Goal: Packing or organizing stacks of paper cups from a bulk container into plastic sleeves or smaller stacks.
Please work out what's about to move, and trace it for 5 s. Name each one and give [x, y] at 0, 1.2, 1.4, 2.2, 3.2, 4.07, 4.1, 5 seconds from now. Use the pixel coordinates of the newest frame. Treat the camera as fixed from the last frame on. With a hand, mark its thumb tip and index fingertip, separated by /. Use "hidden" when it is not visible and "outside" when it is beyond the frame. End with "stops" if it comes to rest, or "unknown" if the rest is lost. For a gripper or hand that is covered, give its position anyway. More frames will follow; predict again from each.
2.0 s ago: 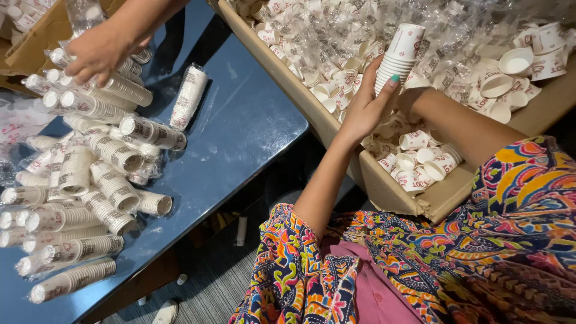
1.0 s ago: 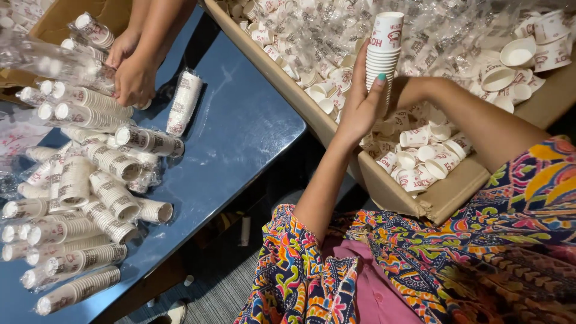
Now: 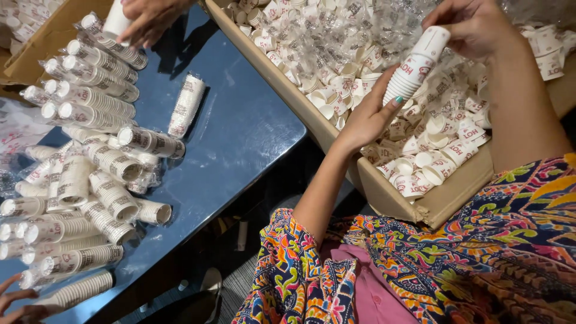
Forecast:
stack of white paper cups: [408, 78] [395, 69] [394, 70] [393, 67] [233, 133] [189, 157] stops
clear plastic sleeve: hidden hidden hidden hidden [425, 66] [304, 162] [305, 160] [308, 145]
white paper cup: hidden [424, 47] [424, 38] [401, 48] hidden hidden hidden hidden
left hand: [399, 101]/[397, 65] [391, 94]/[381, 59] [390, 95]/[381, 60] [390, 96]/[379, 63] [251, 147]/[222, 134] [249, 153]/[221, 136] [251, 152]/[228, 136] [226, 141]/[232, 139]
right hand: [438, 33]/[436, 28] [417, 49]/[405, 44] [415, 62]/[414, 18] [433, 43]/outside [436, 59]/[425, 60] [313, 147]/[271, 101] [313, 148]/[271, 103] [257, 117]/[252, 115]

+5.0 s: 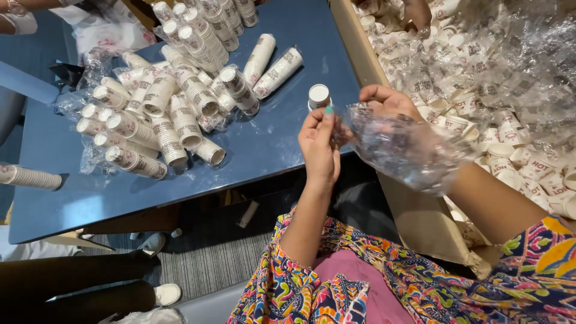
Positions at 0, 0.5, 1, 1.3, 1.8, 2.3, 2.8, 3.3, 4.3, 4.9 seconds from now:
stack of white paper cups: [320, 99] [320, 99] [320, 99] [320, 99] [311, 122] [260, 129] [302, 96] [302, 98] [318, 104] [303, 123]
clear plastic sleeve: [400, 151] [320, 63] [333, 72] [318, 90] [312, 124] [272, 130] [329, 106] [316, 107] [327, 120] [321, 123]
left hand: [327, 112]/[332, 113] [296, 80]/[297, 87] [300, 96]/[301, 101] [307, 112]/[304, 116] [319, 129]/[311, 130] [313, 118]/[311, 115] [328, 130]/[319, 128] [325, 118]/[316, 94] [319, 115]/[318, 109] [318, 109]/[316, 114]
right hand: [371, 104]/[363, 100] [323, 68]/[325, 68] [329, 92]/[326, 87] [332, 107]/[331, 102] [329, 114]/[334, 117] [311, 112]/[300, 118] [321, 97]/[327, 92] [320, 113]/[321, 76] [337, 102]/[331, 99] [327, 127]/[328, 117]

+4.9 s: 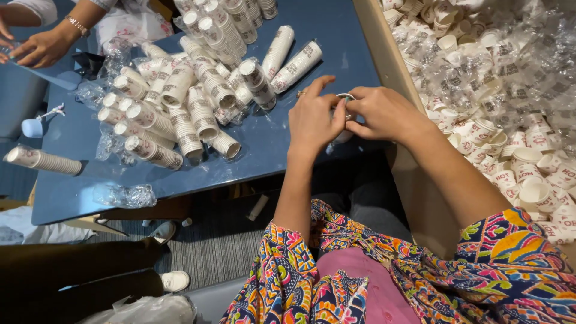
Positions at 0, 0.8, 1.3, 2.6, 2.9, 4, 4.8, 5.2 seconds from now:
stack of white paper cups: [344, 119] [338, 115] [337, 99] [275, 103] [269, 96] [260, 92] stops
clear plastic sleeve: [344, 119] [338, 114] [337, 99] [276, 102] [269, 96] [260, 92] stops
left hand: [342, 103]/[339, 109] [343, 107]/[332, 100] [333, 115]/[312, 92] [292, 119]/[260, 111] [283, 117]/[250, 112] [408, 119]/[403, 112] [490, 151]/[490, 118] [484, 162]/[484, 128]
right hand: [349, 123]/[351, 112] [348, 114]/[345, 98] [356, 86]/[362, 82] [351, 104]/[357, 85] [350, 105]/[357, 85] [516, 110]/[515, 104] [507, 135]/[492, 137] [509, 176]/[516, 167]

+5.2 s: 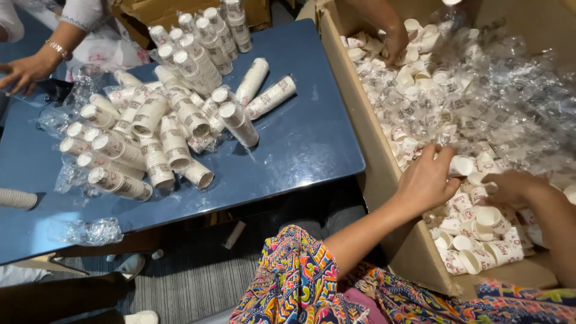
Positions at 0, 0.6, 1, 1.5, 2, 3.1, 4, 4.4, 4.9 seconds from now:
stack of white paper cups: [461, 167] [475, 169] [470, 157] [465, 157] [459, 157] [471, 170] [476, 153] [477, 171] [482, 185]
white paper cup: hidden [485, 152] [482, 134] [487, 140] [483, 159] hidden hidden hidden hidden
left hand: [457, 179]/[452, 148] [478, 179]/[471, 156] [474, 170]/[466, 142] [472, 171]/[452, 135] [459, 164]/[448, 129] [470, 181]/[467, 155] [477, 169]/[457, 150] [485, 182]/[480, 155] [485, 196]/[476, 171]
right hand: [484, 192]/[489, 183] [487, 161]/[488, 153] [494, 155]/[484, 146] [484, 162]/[488, 153] [478, 179]/[490, 123] [459, 181]/[471, 150] [506, 151]/[511, 143] [506, 185]/[497, 169] [515, 236]/[516, 225]

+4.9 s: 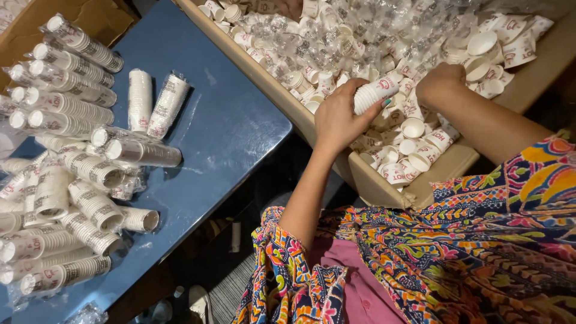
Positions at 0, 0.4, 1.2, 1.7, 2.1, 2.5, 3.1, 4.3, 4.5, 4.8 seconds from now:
left hand: [382, 103]/[365, 84] [382, 102]/[362, 85] [382, 100]/[364, 84] [389, 113]/[370, 84] [386, 100]/[365, 86] [387, 103]/[366, 90] [381, 95]/[352, 76] [385, 102]/[360, 78] [381, 96]/[367, 71] [376, 96]/[362, 73]
right hand: [437, 113]/[435, 102] [399, 98]/[397, 98] [403, 94]/[380, 53] [396, 66]/[359, 54] [421, 98]/[420, 83] [408, 102]/[416, 93] [416, 50]/[407, 58] [395, 96]/[372, 77] [400, 44]/[381, 49] [387, 129]/[382, 116]

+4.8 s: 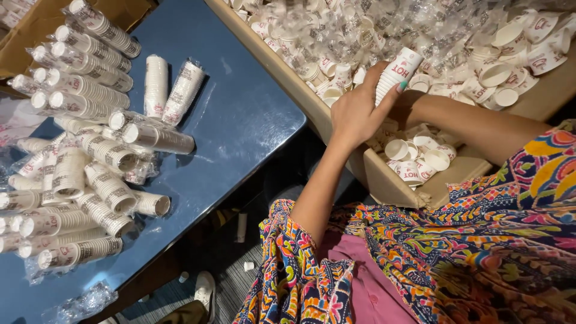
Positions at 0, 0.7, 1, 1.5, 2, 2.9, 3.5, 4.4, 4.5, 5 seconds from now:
stack of white paper cups: [397, 76] [401, 76] [398, 79] [405, 70] [402, 61] [399, 57] [387, 49] [399, 60] [398, 64] [397, 50]
white paper cup: hidden [425, 29] [417, 42] [413, 57] hidden hidden hidden hidden hidden hidden
white paper cup: hidden outside [420, 5] [421, 9] [408, 49] hidden hidden hidden hidden hidden
white paper cup: hidden hidden hidden hidden hidden hidden hidden [435, 11] [416, 30] [402, 32]
left hand: [397, 88]/[384, 63] [402, 89]/[392, 64] [401, 87]/[390, 60] [400, 90]/[396, 47] [395, 83]/[392, 40] [393, 77]/[384, 36] [384, 68]/[369, 32] [390, 83]/[382, 40] [392, 84]/[384, 43] [386, 81]/[376, 35]
right hand: [404, 124]/[399, 110] [437, 47]/[435, 20] [439, 59]/[428, 24] [431, 23]/[425, 32] [432, 39]/[447, 55] [398, 93]/[404, 80] [432, 11]/[413, 17] outside/[419, 10] [424, 13]/[399, 31] [385, 85]/[382, 81]

